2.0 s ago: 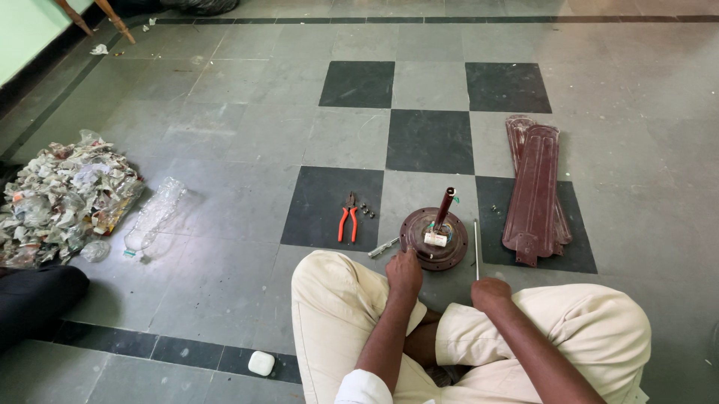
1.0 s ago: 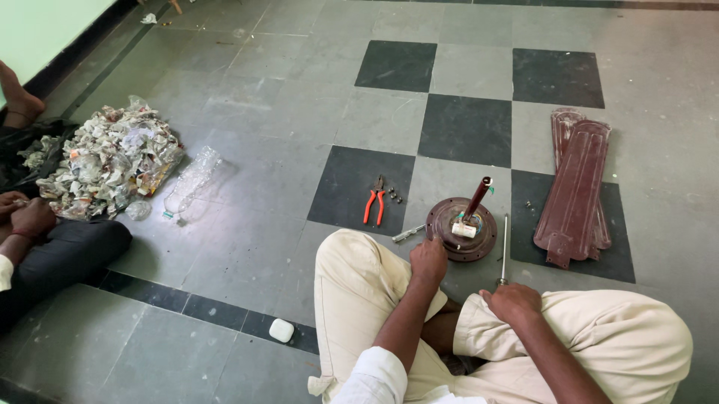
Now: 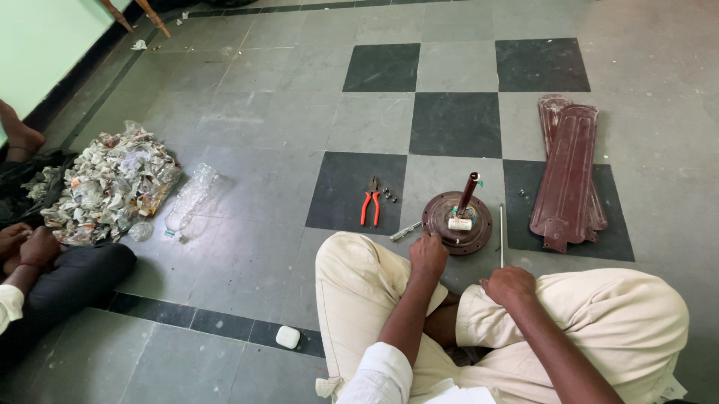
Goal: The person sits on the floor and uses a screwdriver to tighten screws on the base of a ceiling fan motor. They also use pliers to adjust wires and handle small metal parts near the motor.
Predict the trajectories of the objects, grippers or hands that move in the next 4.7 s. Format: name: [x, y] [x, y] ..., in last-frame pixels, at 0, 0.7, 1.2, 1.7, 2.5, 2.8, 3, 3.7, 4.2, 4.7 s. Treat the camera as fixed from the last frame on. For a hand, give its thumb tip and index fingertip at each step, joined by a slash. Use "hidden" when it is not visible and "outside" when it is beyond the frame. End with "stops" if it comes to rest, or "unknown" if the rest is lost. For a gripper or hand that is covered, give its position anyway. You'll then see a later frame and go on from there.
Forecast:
left hand: [440, 244]/[437, 245] [444, 249]/[434, 242] [434, 245]/[431, 247] [426, 243]/[423, 241] [424, 242]/[422, 244] [430, 242]/[422, 243] [428, 243]/[421, 244] [434, 255]/[435, 264] [393, 172]/[377, 154] [413, 247]/[404, 239]
right hand: [481, 280]/[500, 285] [477, 286]/[493, 286] [445, 264]/[436, 239] [411, 260]/[404, 241] [433, 287]/[435, 282] [434, 289]/[436, 283] [433, 291]/[437, 286] [438, 262]/[438, 252] [438, 266]/[439, 263] [524, 193]/[523, 192]

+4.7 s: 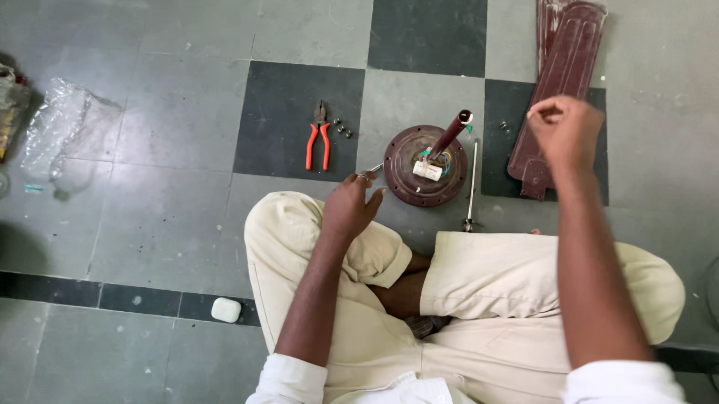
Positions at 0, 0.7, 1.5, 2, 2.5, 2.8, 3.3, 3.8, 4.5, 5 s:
left hand: [385, 193]/[373, 180] [390, 196]/[381, 187] [390, 203]/[381, 188] [390, 205]/[382, 187] [389, 206]/[381, 188] [389, 206]/[381, 189] [377, 206]/[381, 187] [381, 207]/[381, 189] stops
right hand: [534, 113]/[533, 111] [504, 137]/[507, 122] [501, 140]/[503, 128] [493, 139]/[497, 121] [496, 133]/[494, 128] [494, 137]/[494, 125] [499, 145]/[496, 126] [499, 140]/[496, 128] stops

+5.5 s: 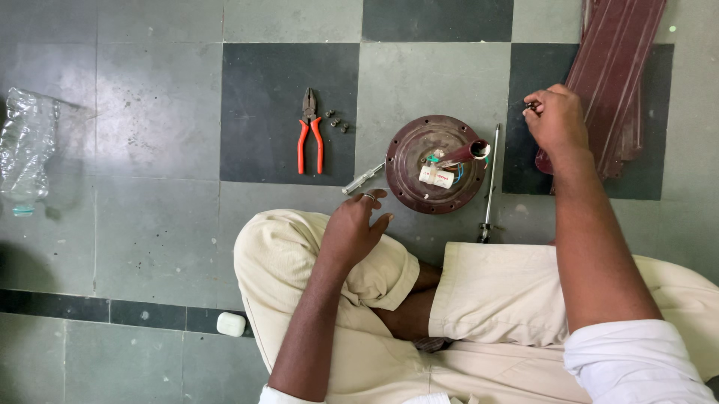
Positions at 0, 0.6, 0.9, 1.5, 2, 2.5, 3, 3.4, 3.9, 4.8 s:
long screwdriver with translucent handle: [489, 200] [489, 200] [489, 200] [489, 200] [489, 200] [489, 200] [498, 177] [589, 176] [599, 211] [581, 208]
left hand: [389, 218]/[382, 197] [390, 219]/[384, 196] [391, 220]/[384, 195] [390, 221]/[384, 194] [390, 218]/[384, 192] [391, 220]/[383, 197] [394, 219]/[386, 201] [400, 213]/[396, 194] [409, 209]/[400, 180] [410, 209]/[403, 183]
right hand: [525, 117]/[525, 104] [526, 114]/[525, 104] [529, 113]/[525, 105] [526, 115]/[527, 103] [525, 115]/[532, 90] [505, 147]/[516, 127] [486, 207]/[513, 173] [595, 173]/[609, 167] [637, 183]/[707, 163] [629, 174]/[688, 153]

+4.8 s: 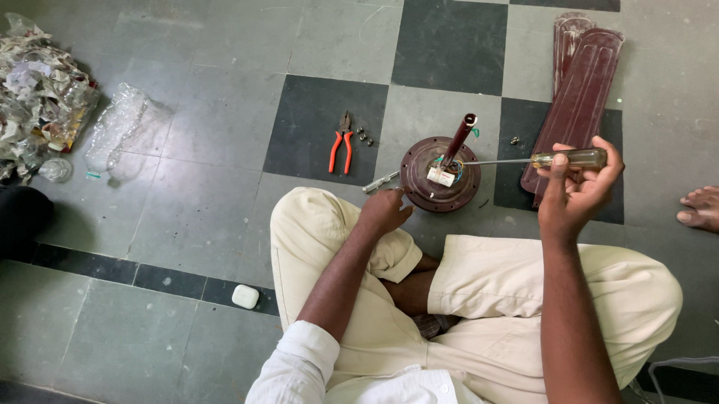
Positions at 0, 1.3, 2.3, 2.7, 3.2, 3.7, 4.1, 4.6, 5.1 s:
long screwdriver with translucent handle: [532, 160] [531, 159] [527, 155] [500, 132] [492, 138] [497, 139] [504, 139] [494, 148] [480, 152]
left hand: [412, 210]/[408, 191] [411, 212]/[407, 187] [409, 211]/[406, 184] [411, 210]/[408, 177] [481, 138]/[476, 113] [461, 120]/[449, 110] [489, 139]/[483, 121] [452, 143]/[453, 139] [461, 134]/[461, 129]
right hand: [563, 155]/[594, 143] [562, 154]/[594, 139] [559, 148]/[597, 126] [519, 123]/[544, 93] [492, 134]/[538, 106] [496, 135]/[537, 106] [503, 136]/[543, 105] [499, 139]/[537, 103] [487, 144]/[515, 114]

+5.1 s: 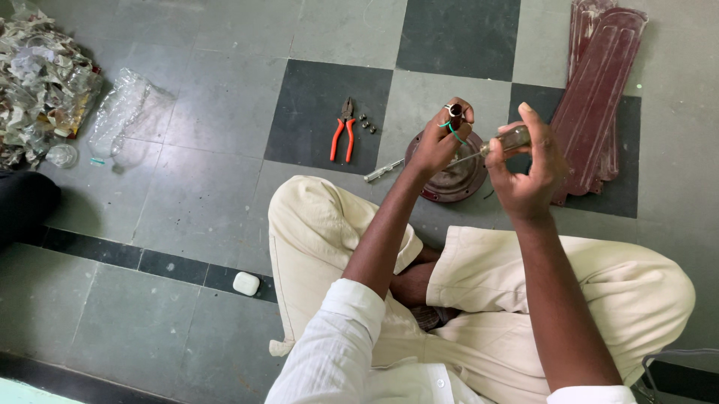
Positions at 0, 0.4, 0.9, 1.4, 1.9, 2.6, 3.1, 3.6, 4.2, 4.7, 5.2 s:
long screwdriver with translucent handle: [483, 150] [470, 163] [471, 157] [474, 156] [477, 159] [504, 151] [499, 152] [495, 151] [490, 152] [491, 158] [537, 151]
left hand: [467, 127]/[468, 121] [468, 128]/[470, 124] [469, 129]/[471, 124] [468, 128]/[470, 125] [469, 129]/[470, 125] [468, 130]/[468, 127] [467, 132]/[468, 130] [469, 131]/[469, 131] [474, 127]/[476, 126] [479, 134]/[479, 136] [464, 138]/[465, 140]
right hand: [494, 140]/[525, 108] [466, 156]/[502, 133] [472, 150]/[513, 122] [475, 147]/[515, 120] [476, 146]/[524, 130] [511, 138]/[569, 120] [504, 138]/[552, 122] [499, 139]/[543, 121] [490, 147]/[526, 110] [488, 149]/[522, 121] [551, 135]/[571, 136]

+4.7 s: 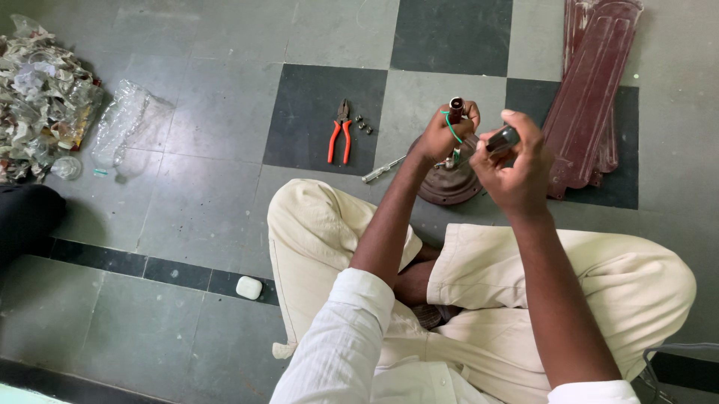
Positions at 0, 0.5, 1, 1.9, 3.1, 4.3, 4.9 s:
long screwdriver with translucent handle: [481, 150] [527, 141] [508, 146] [506, 148] [500, 150] [489, 231] [481, 228]
left hand: [471, 128]/[471, 130] [456, 132]/[457, 134] [469, 141]/[469, 142] [465, 125]/[463, 130] stops
right hand: [478, 142]/[509, 112] [540, 124]/[560, 125] [519, 128]/[543, 130] [513, 129]/[534, 126] [505, 131]/[527, 127] [492, 256]/[501, 233] [480, 250]/[491, 231]

